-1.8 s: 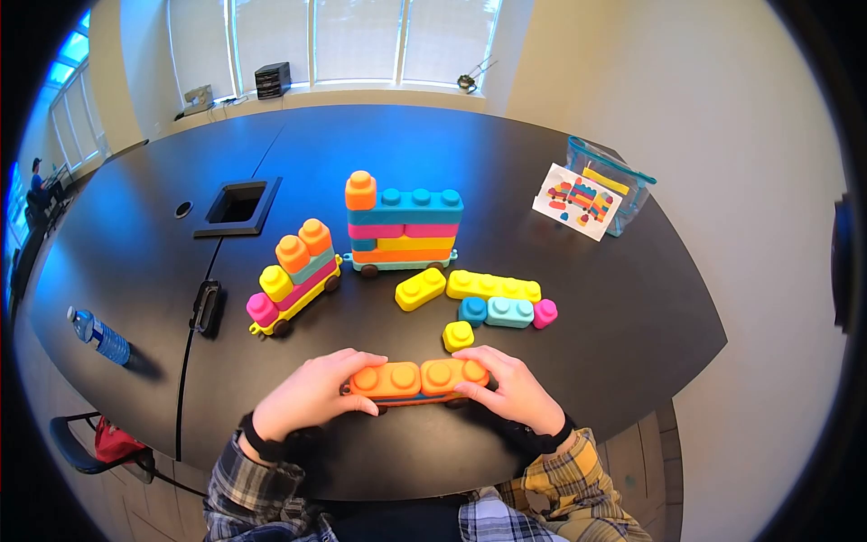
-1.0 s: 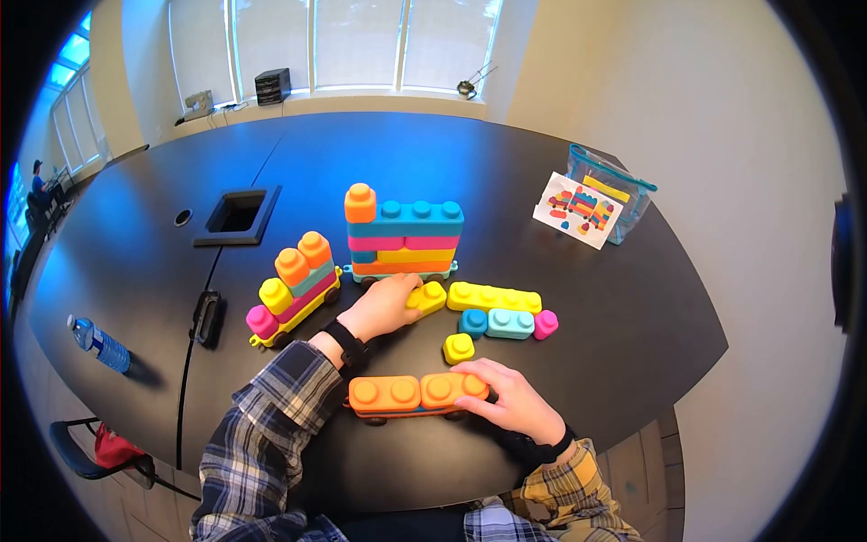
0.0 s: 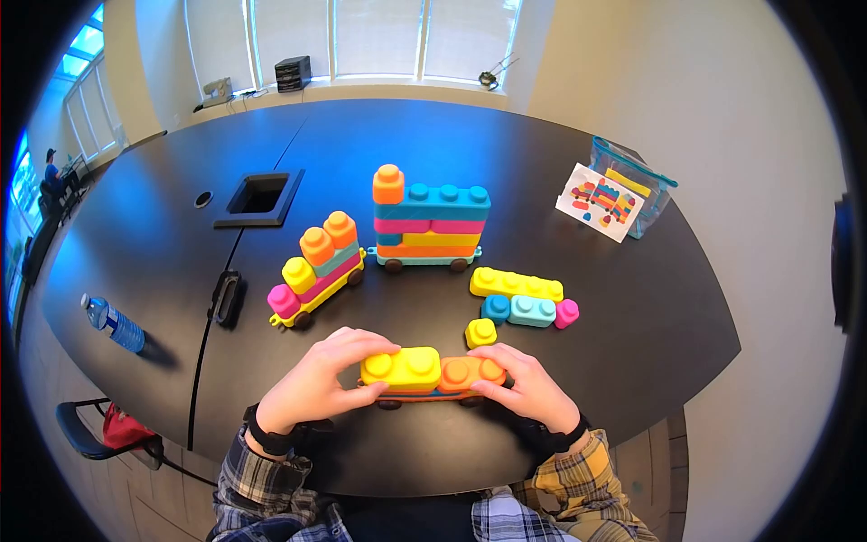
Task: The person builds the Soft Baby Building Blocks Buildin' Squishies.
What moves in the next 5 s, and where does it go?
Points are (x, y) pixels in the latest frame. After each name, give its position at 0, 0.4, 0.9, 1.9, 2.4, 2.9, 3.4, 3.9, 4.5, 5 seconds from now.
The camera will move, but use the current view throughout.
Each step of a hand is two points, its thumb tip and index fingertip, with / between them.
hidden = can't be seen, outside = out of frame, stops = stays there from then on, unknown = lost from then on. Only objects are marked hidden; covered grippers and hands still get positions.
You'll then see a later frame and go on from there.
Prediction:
yellow single-stud block: (481, 333) (481, 333) (481, 333) (461, 361) (451, 371) (452, 371) (449, 379) stops
dark teal single-stud block: (496, 309) (496, 309) (496, 309) (496, 309) (496, 309) (496, 309) (494, 309) (499, 352) (490, 367) (485, 384)
right hand: (472, 385)/(472, 352) (471, 384)/(471, 352) (473, 383)/(474, 352) (474, 364)/(471, 336) (460, 376)/(451, 346) (458, 377)/(450, 347) (498, 312)/(504, 293) (508, 350)/(506, 323) (490, 375)/(489, 345) (552, 285)/(558, 274)

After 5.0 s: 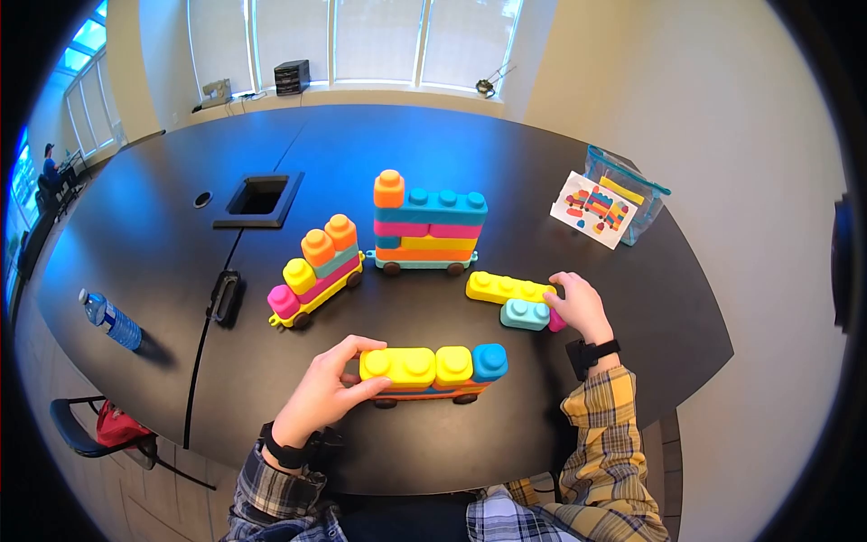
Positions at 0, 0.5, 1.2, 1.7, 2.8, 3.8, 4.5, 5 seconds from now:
long yellow four-stud block: (511, 289) (522, 266) (434, 354) (432, 357) (432, 357) (426, 369) stops
light blue two-stud block: (524, 314) (524, 314) (524, 314) (524, 314) (520, 311) (435, 349) stops
pink single-stud block: (557, 320) (557, 320) (557, 320) (557, 320) (557, 320) (557, 320) (559, 318) (542, 295)
left hand: (388, 377)/(380, 342) (380, 379)/(367, 325) (378, 370)/(378, 324) (380, 367)/(376, 331) stops
right hand: (546, 289)/(552, 279) (561, 279)/(568, 267) (489, 353)/(494, 331) (480, 357)/(488, 333) (529, 322)/(527, 293) (456, 364)/(434, 335) (562, 326)/(561, 292) (543, 313)/(550, 275)

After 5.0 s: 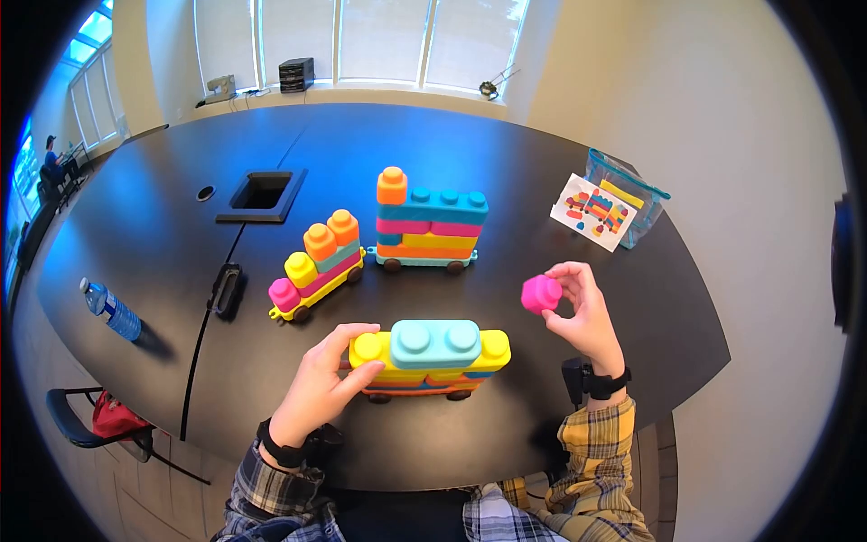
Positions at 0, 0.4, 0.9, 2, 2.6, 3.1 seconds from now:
orange toy wagon with blocks: (421, 389) (419, 389) (423, 388) (522, 313) (513, 308) (513, 308)
yellow two-stud block: (397, 377) (397, 377) (398, 378) (510, 281) (504, 272) (504, 272)
yellow single-stud block: (444, 377) (444, 377) (445, 378) (538, 291) stops
dark teal single-stud block: (478, 375) (478, 375) (478, 375) (558, 307) stops
long yellow four-stud block: (429, 363) (427, 364) (430, 368) (535, 272) stops
light blue two-stud block: (435, 343) (435, 343) (435, 343) (549, 248) stops
pink single-stud block: (540, 294) (500, 339) (500, 340) (584, 278) stops
left hand: (378, 361)/(374, 326) (377, 362)/(373, 325) (372, 380)/(365, 328) (495, 266)/(495, 224) (367, 312)/(367, 278) (170, 385)/(168, 383)
right hand: (541, 312)/(549, 275) (509, 360)/(506, 320) (488, 375)/(488, 318) (543, 320)/(556, 296) (595, 337)/(605, 315) (664, 369)/(648, 375)

